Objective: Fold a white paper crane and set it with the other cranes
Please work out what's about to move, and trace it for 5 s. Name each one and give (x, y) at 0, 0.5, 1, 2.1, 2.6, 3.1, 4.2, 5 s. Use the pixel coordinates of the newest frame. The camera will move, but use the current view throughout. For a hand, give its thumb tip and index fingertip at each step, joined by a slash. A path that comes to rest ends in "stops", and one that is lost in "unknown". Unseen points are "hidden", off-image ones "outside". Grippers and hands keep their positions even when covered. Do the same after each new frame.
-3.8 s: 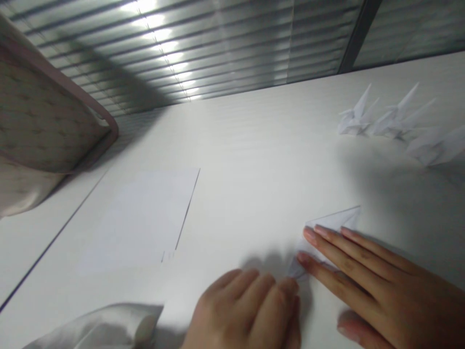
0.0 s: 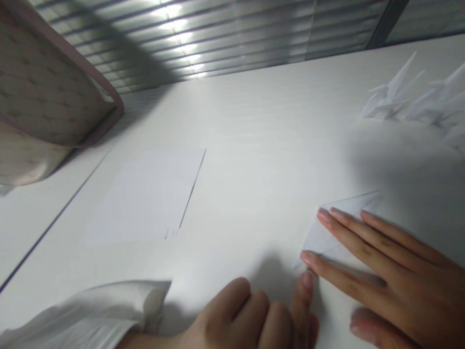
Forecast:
partly folded white origami paper: (336, 233) (336, 233) (321, 227) (322, 240) (321, 240) (321, 240) (312, 237) (315, 239)
right hand: (352, 301)/(307, 263) (348, 296)/(303, 257) (346, 290)/(307, 261) (358, 267)/(347, 266) (353, 261)/(339, 273) (349, 256)/(339, 264) (341, 239)/(341, 257) (341, 241)/(344, 255)

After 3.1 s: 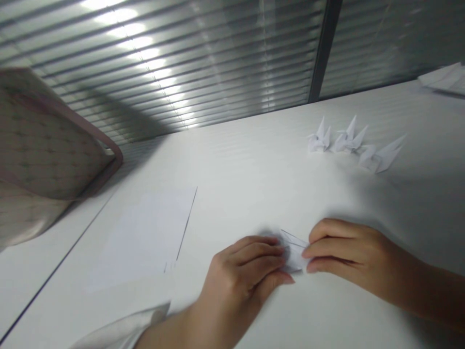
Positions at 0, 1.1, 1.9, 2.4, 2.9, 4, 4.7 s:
left hand: (293, 276)/(298, 269) (282, 251)/(279, 262) (285, 262)/(297, 249) (286, 313)/(304, 258) (285, 311)/(303, 256) (277, 307)/(301, 260) (281, 307)/(303, 262)
right hand: (311, 260)/(306, 268) (307, 247)/(309, 263) (309, 250)/(311, 261) (312, 248)/(319, 258) (314, 244)/(323, 259) (315, 239)/(324, 249) (320, 240)/(328, 253)

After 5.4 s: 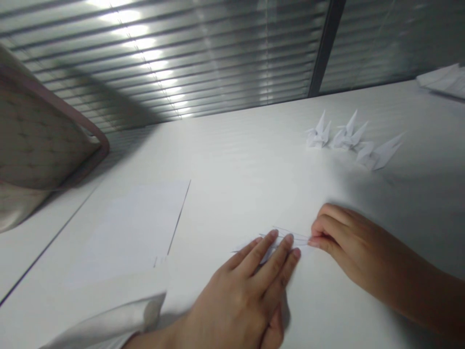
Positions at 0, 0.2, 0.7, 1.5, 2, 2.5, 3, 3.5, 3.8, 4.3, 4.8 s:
left hand: (276, 303)/(300, 256) (275, 303)/(298, 257) (271, 298)/(294, 257) (280, 290)/(295, 255) (283, 262)/(291, 257) (281, 246)/(280, 257) (279, 248)/(277, 254) (265, 246)/(283, 235) (262, 244)/(271, 231) (274, 254)/(280, 237) (276, 277)/(291, 268)
right hand: (313, 235)/(318, 249) (313, 235)/(320, 248) (318, 230)/(329, 242) (315, 237)/(320, 249) (314, 239)/(319, 251) (308, 238)/(317, 251) (311, 236)/(318, 247) (308, 281)/(278, 254) (307, 291)/(280, 261) (297, 250)/(291, 238) (336, 265)/(302, 269)

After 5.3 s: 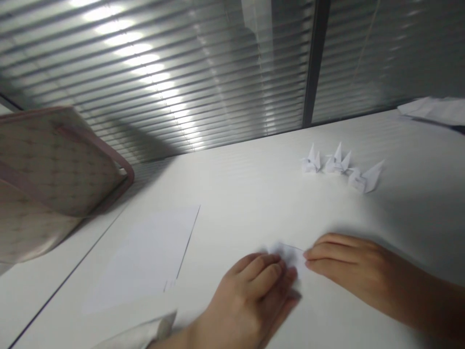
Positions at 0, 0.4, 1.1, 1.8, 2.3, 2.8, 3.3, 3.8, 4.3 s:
left hand: (297, 304)/(302, 280) (289, 288)/(298, 281) (278, 260)/(279, 271) (276, 262)/(272, 275) (277, 265)/(273, 277) (278, 267)/(282, 262) (288, 317)/(297, 277) (290, 324)/(297, 277) (295, 329)/(298, 277)
right hand: (325, 272)/(306, 279) (321, 262)/(313, 276) (306, 256)/(313, 270) (307, 258)/(311, 273) (304, 258)/(311, 274) (306, 260)/(311, 273) (312, 260)/(317, 271) (316, 258)/(325, 272) (322, 257)/(328, 271)

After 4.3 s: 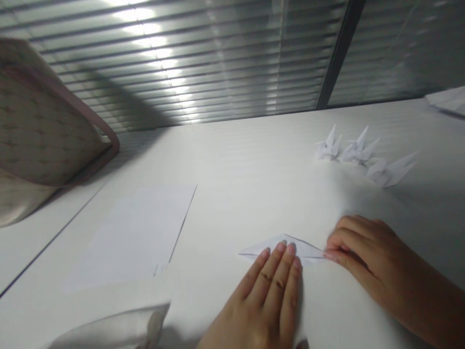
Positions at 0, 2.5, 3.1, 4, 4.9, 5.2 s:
partly folded white origami paper: (286, 249) (289, 245) (300, 242) (310, 257) stops
left hand: (297, 322)/(303, 270) (263, 309)/(270, 265) (286, 285)/(300, 267) (293, 304)/(310, 278) (299, 314)/(325, 284) (297, 318)/(319, 285)
right hand: (329, 250)/(333, 264) (322, 257)/(299, 237) (322, 300)/(298, 273) (324, 266)/(321, 275) (319, 251)/(325, 259) (320, 249)/(325, 259)

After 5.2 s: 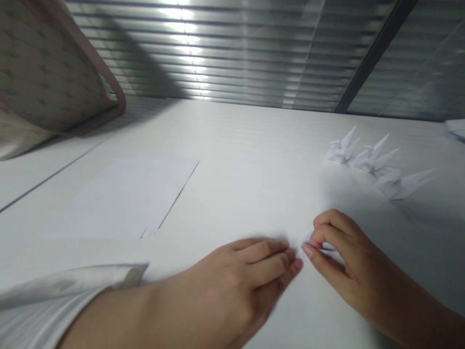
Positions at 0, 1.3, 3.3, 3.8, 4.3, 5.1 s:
partly folded white origami paper: (304, 251) (307, 246) (304, 245) (304, 246) (304, 247) (306, 240)
right hand: (313, 245)/(316, 255) (317, 241)/(332, 250) (313, 284)/(281, 253) (313, 286)/(281, 253) (312, 287)/(279, 259) (306, 296)/(287, 255)

